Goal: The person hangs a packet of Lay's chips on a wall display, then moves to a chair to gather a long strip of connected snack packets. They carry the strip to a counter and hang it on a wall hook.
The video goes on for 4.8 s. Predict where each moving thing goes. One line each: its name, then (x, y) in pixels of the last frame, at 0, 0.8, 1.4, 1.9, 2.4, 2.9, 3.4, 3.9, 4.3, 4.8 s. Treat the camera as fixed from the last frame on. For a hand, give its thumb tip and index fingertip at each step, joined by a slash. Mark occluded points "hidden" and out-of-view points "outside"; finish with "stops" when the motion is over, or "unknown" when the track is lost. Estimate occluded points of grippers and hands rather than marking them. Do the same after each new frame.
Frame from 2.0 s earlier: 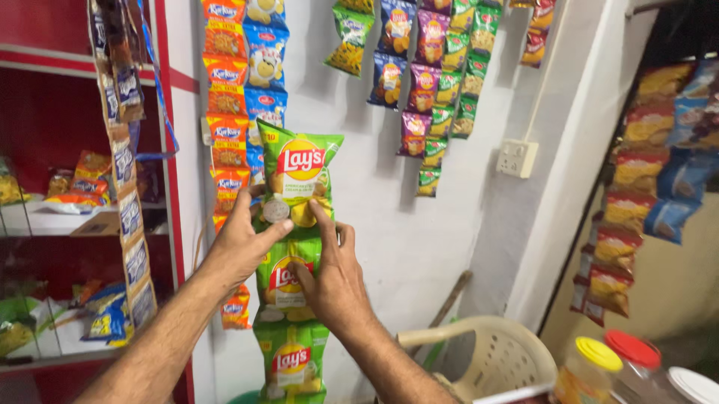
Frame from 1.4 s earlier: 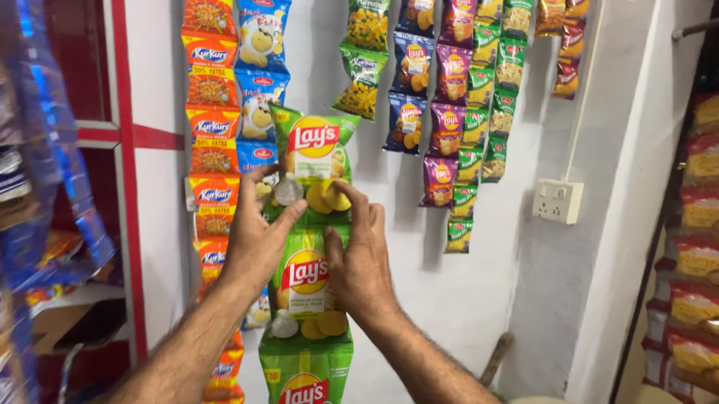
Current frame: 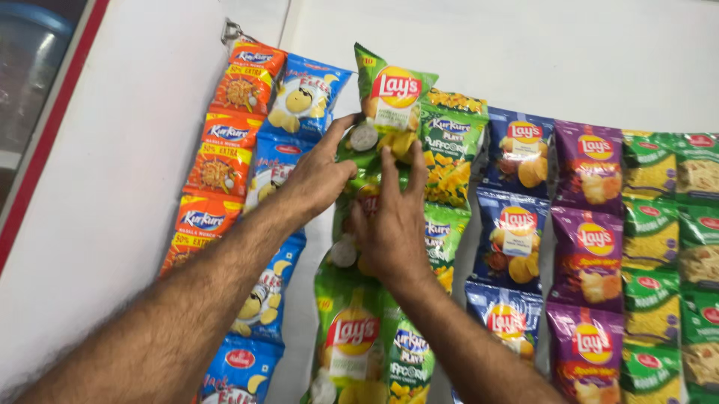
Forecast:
green Lay's chips strip: (365, 241) (374, 202) (387, 192) (394, 184) (388, 187) (372, 199) (377, 193) (382, 194) (378, 212) (373, 200)
left hand: (347, 175)/(351, 124) (369, 97)/(373, 49) (365, 81)/(374, 28) (370, 75)/(378, 42) (379, 70)/(375, 48) (373, 66)/(366, 54) (380, 56)/(370, 39) (382, 69)/(384, 63) (381, 76)/(379, 81) (387, 63)/(377, 65)
right hand: (356, 206)/(388, 144) (391, 79)/(402, 61) (394, 64)/(403, 47) (410, 67)/(406, 57) (419, 69)/(436, 60) (411, 65)/(427, 42) (412, 47)/(417, 35) (409, 71)/(418, 67) (393, 71)/(411, 89) (395, 50)/(412, 63)

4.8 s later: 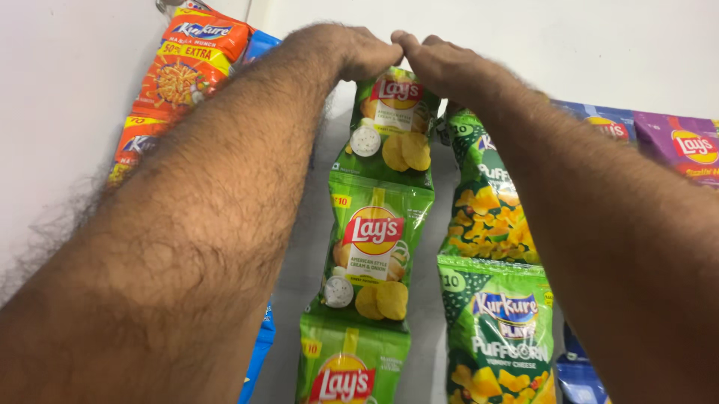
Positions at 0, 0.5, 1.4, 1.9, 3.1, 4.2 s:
green Lay's chips strip: (375, 241) (369, 243) (370, 268) (357, 280) (331, 385) (331, 385)
green Kurkure Puffcorn strip: (494, 264) (494, 264) (494, 264) (494, 264) (459, 241) (448, 278)
left hand: (393, 52)/(374, 58) (392, 37)/(375, 48) (352, 197)/(337, 149) (395, 210)/(370, 186) (444, 83)/(445, 26) (480, 117)/(461, 84)
right hand: (402, 34)/(422, 55) (398, 61)/(396, 54) (363, 186)/(383, 127) (423, 221)/(444, 172) (513, 75)/(545, 50) (470, 156)/(502, 112)

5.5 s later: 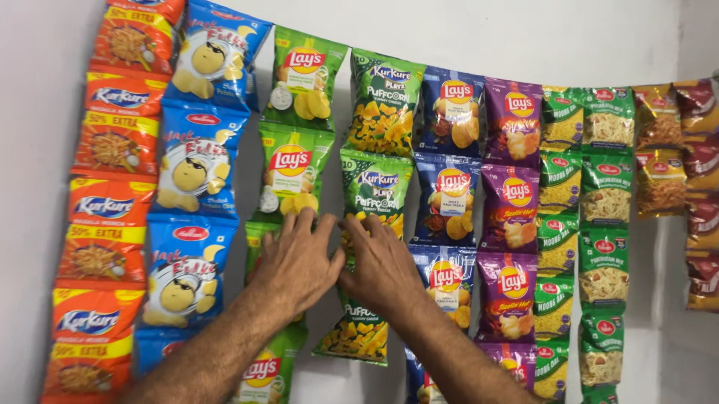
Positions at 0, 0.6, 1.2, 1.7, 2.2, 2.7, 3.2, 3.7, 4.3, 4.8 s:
left hand: (340, 255)/(331, 220) (334, 365)/(322, 315) outside unknown
right hand: (339, 262)/(344, 218) (336, 378)/(338, 310) outside unknown

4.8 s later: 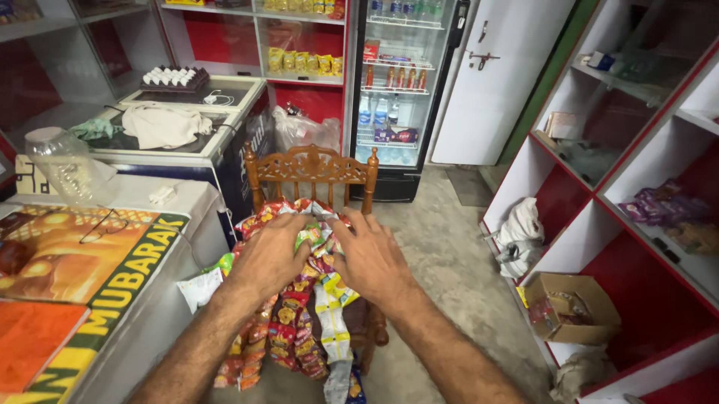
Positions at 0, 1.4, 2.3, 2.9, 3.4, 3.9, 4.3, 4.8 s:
red Lay's chips strip: (256, 286) (256, 286) (256, 286) (256, 286) (256, 256) (279, 255) (276, 238) (273, 228)
left hand: (307, 243)/(310, 219) (297, 214)/(301, 198) (299, 227)/(302, 212) (254, 262)/(254, 248) (259, 265)/(245, 250) (286, 255)/(289, 256) (290, 242)/(282, 235) (351, 225)/(351, 213)
right hand: (337, 260)/(333, 220) (333, 230)/(328, 193) (360, 243)/(353, 209) (303, 264)/(295, 237) (270, 276)/(267, 252) (290, 260)/(299, 246) (286, 244)/(294, 226) (345, 221)/(354, 201)

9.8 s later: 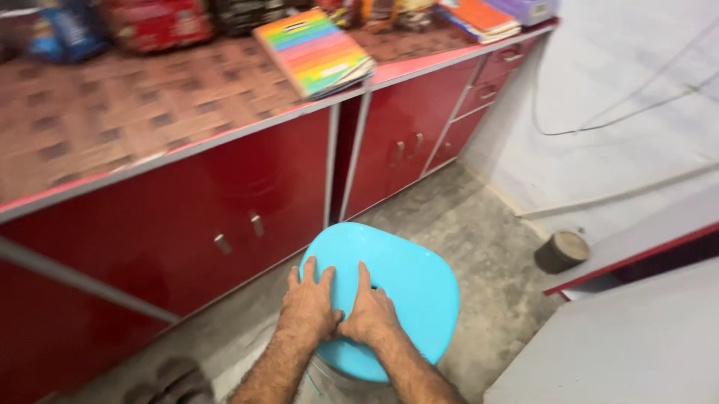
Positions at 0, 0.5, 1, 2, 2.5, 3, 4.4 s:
blue-topped plastic stool: (380, 297) (437, 249) (440, 225) (451, 208) (451, 203) (453, 196) (453, 196)
left hand: (338, 323)/(330, 267) (405, 242)/(411, 209) (412, 225)/(423, 203) (413, 226)/(439, 204) (413, 227)/(438, 201) (423, 206)/(433, 186) outside
right hand: (332, 332)/(367, 260) (401, 253)/(439, 220) (411, 232)/(442, 207) (437, 238)/(442, 202) (434, 232)/(440, 202) (440, 215)/(452, 196) outside

